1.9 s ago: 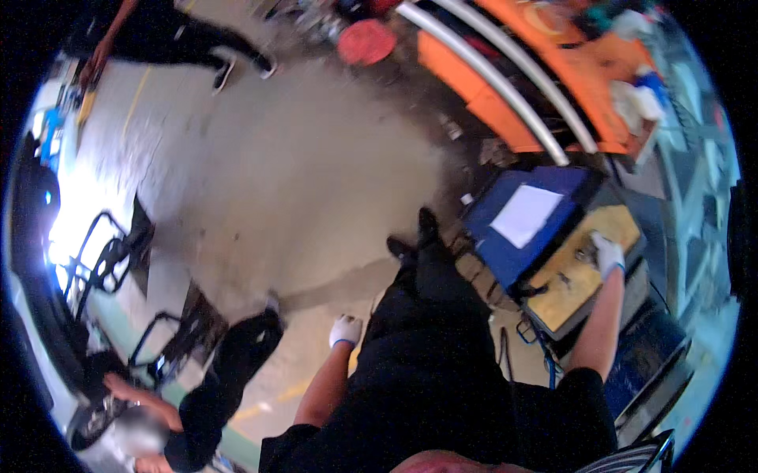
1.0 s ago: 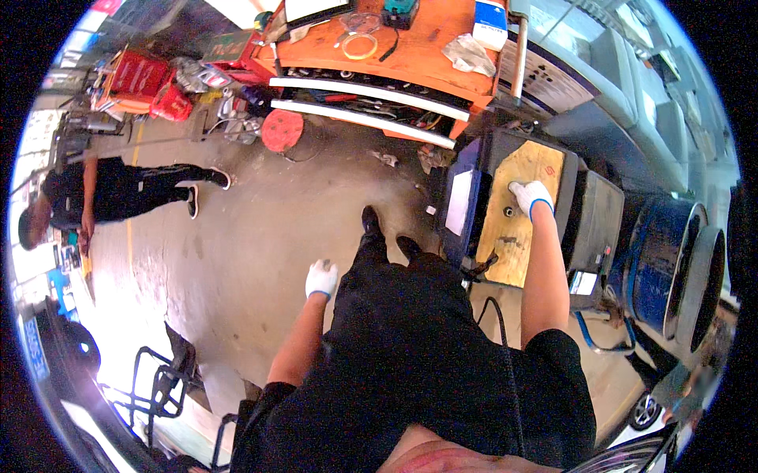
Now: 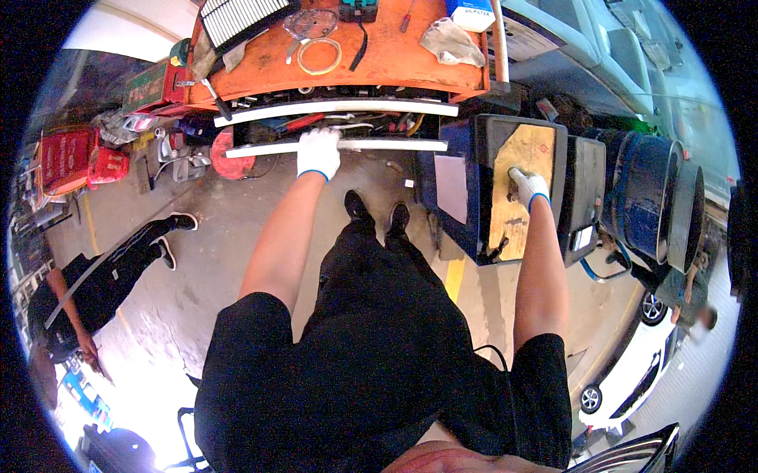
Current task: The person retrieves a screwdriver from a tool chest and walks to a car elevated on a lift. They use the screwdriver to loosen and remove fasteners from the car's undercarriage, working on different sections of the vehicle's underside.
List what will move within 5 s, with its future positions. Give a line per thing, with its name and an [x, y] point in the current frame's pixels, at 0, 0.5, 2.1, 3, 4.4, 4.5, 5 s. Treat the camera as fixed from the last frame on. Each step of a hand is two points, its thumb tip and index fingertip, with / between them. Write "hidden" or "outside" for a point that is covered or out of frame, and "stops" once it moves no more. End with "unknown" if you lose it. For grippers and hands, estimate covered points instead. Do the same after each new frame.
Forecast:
tool chest drawer with silver handle: [339, 132] [330, 149] [344, 147] [344, 147] [338, 148] [338, 149] [340, 161]
left hand: [333, 146]/[336, 139] [334, 178]/[336, 171] [374, 329]/[374, 328] [374, 329]/[373, 327] [367, 174]/[361, 167] [365, 180]/[360, 174] [340, 277]/[337, 278]
right hand: [510, 172]/[514, 179] [510, 167]/[512, 177] [518, 155]/[523, 159] [522, 151]/[526, 153] [515, 180]/[518, 193] [515, 182]/[518, 195] [520, 174]/[528, 183]

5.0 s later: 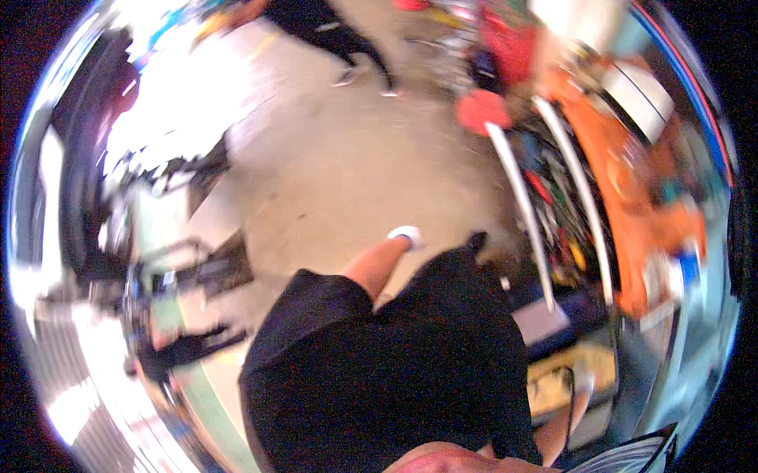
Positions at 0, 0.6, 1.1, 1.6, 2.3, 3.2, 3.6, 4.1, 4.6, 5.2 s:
long yellow-handled screwdriver: [570, 240] [570, 240] [570, 240] [570, 238] [571, 235] [364, 225] [244, 235] [199, 193] [177, 182] [153, 182]
left hand: [423, 245]/[417, 242] [407, 289]/[403, 290] [416, 279]/[413, 280] [413, 279]/[408, 281] [374, 303]/[369, 302] [311, 235]/[320, 231] [231, 237]/[237, 232] [186, 206]/[191, 203] [166, 194]/[170, 192] [144, 194]/[147, 195]
right hand: [580, 356]/[574, 366] [583, 357]/[582, 364] [588, 361]/[590, 357] [579, 290]/[583, 288] [577, 254]/[590, 241] [401, 243]/[401, 244] [264, 231]/[268, 232] [213, 182]/[222, 187] [186, 172]/[193, 178] [164, 168]/[169, 178]

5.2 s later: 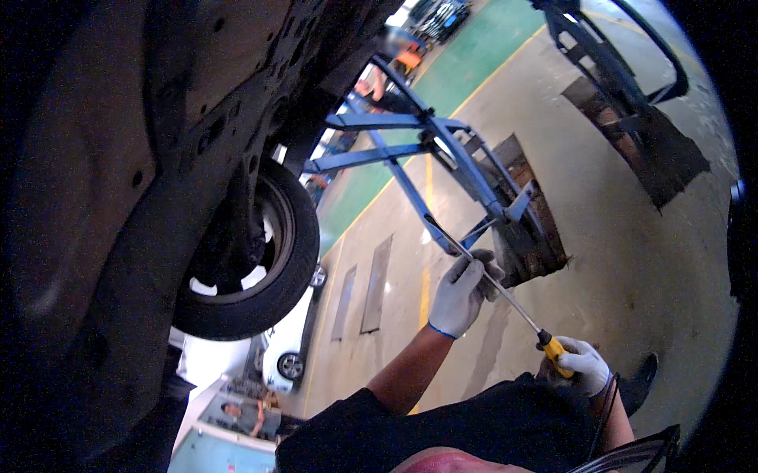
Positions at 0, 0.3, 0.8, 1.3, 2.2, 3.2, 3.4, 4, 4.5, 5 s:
long yellow-handled screwdriver: [518, 307] [521, 294] [496, 265] [453, 241] [444, 188] [446, 216] [456, 207] [525, 224] [555, 247] [622, 306]
left hand: [474, 259]/[485, 251] [466, 261]/[474, 253] [447, 254]/[454, 249] [411, 242]/[415, 241] [330, 76]/[298, 77] [292, 40]/[270, 9] [286, 44]/[269, 10] [309, 6]/outside outside [686, 304]/[688, 330]
right hand: [561, 357]/[545, 345] [582, 324]/[559, 329] [560, 272]/[545, 288] [508, 223]/[499, 245] [488, 145]/[490, 170] [485, 171]/[482, 196] [486, 168]/[484, 193] [528, 186]/[535, 209] [545, 205]/[558, 231] [593, 244]/[606, 274]

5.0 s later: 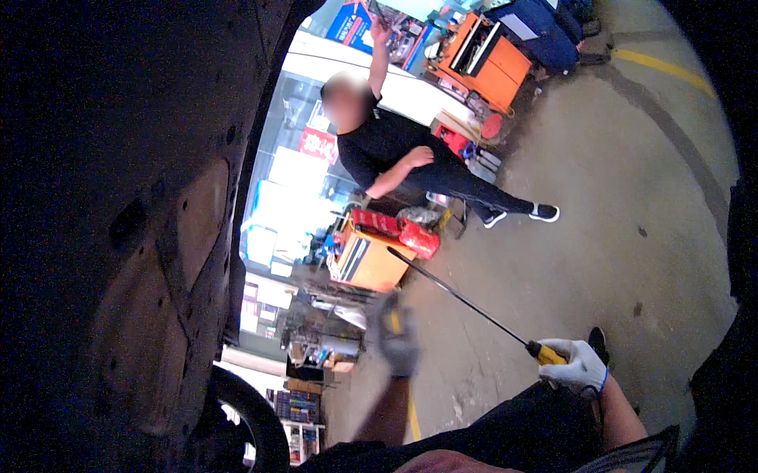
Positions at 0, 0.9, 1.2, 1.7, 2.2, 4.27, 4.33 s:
long yellow-handled screwdriver: [488, 317] [444, 241] [442, 199] [442, 147] [467, 90] hidden hidden
left hand: [401, 310]/[388, 294] [483, 334]/[482, 344] [475, 295]/[478, 306] [451, 192]/[453, 198] [468, 94]/[473, 99] outside outside
right hand: [539, 371]/[537, 348] [457, 241]/[466, 245] [448, 194]/[457, 201] [443, 146]/[454, 149] [460, 91]/[468, 94] outside outside

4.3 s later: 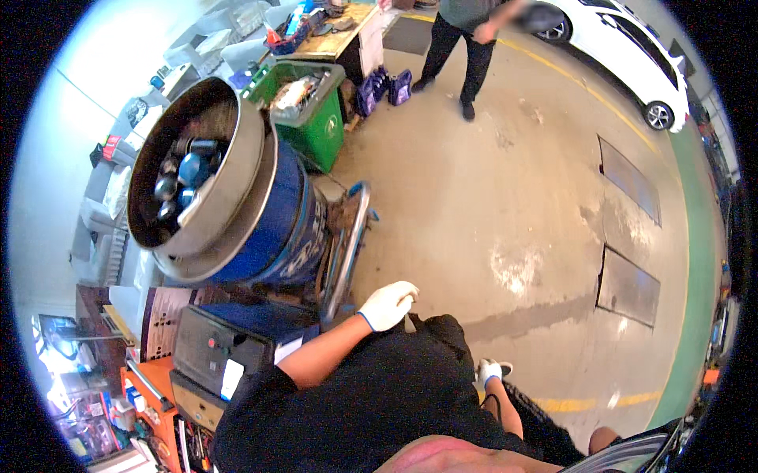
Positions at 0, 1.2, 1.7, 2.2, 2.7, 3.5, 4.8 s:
pale workbench cabinet door: [371, 45] [371, 45] hidden hidden hidden hidden [359, 4]
left hand: [410, 295]/[412, 294] [340, 131]/[339, 136] [332, 136]/[333, 144] [345, 138]/[349, 145] [338, 127]/[342, 136] [379, 125]/[384, 134] [438, 99]/[440, 104]
right hand: [479, 356]/[478, 357] [429, 101]/[430, 105] [338, 43]/[342, 41] [300, 7]/[309, 3] [289, 23]/[280, 14] [311, 6]/[314, 5] [367, 45]/[363, 44]

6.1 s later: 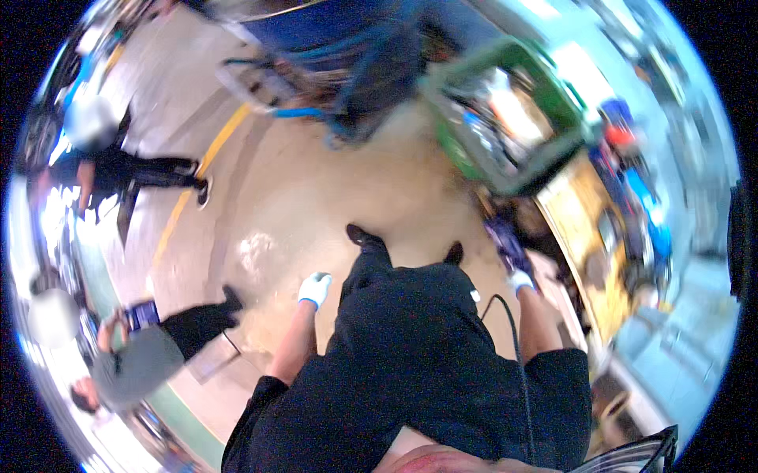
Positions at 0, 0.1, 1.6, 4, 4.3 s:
left hand: [323, 277]/[322, 275] [316, 277]/[315, 276] [294, 349]/[309, 347] [147, 392]/[151, 392] [151, 390]/[154, 390]
right hand: [504, 265]/[510, 264] [494, 257]/[500, 256] [196, 294]/[197, 286] [137, 357]/[139, 353] [136, 359]/[137, 355]

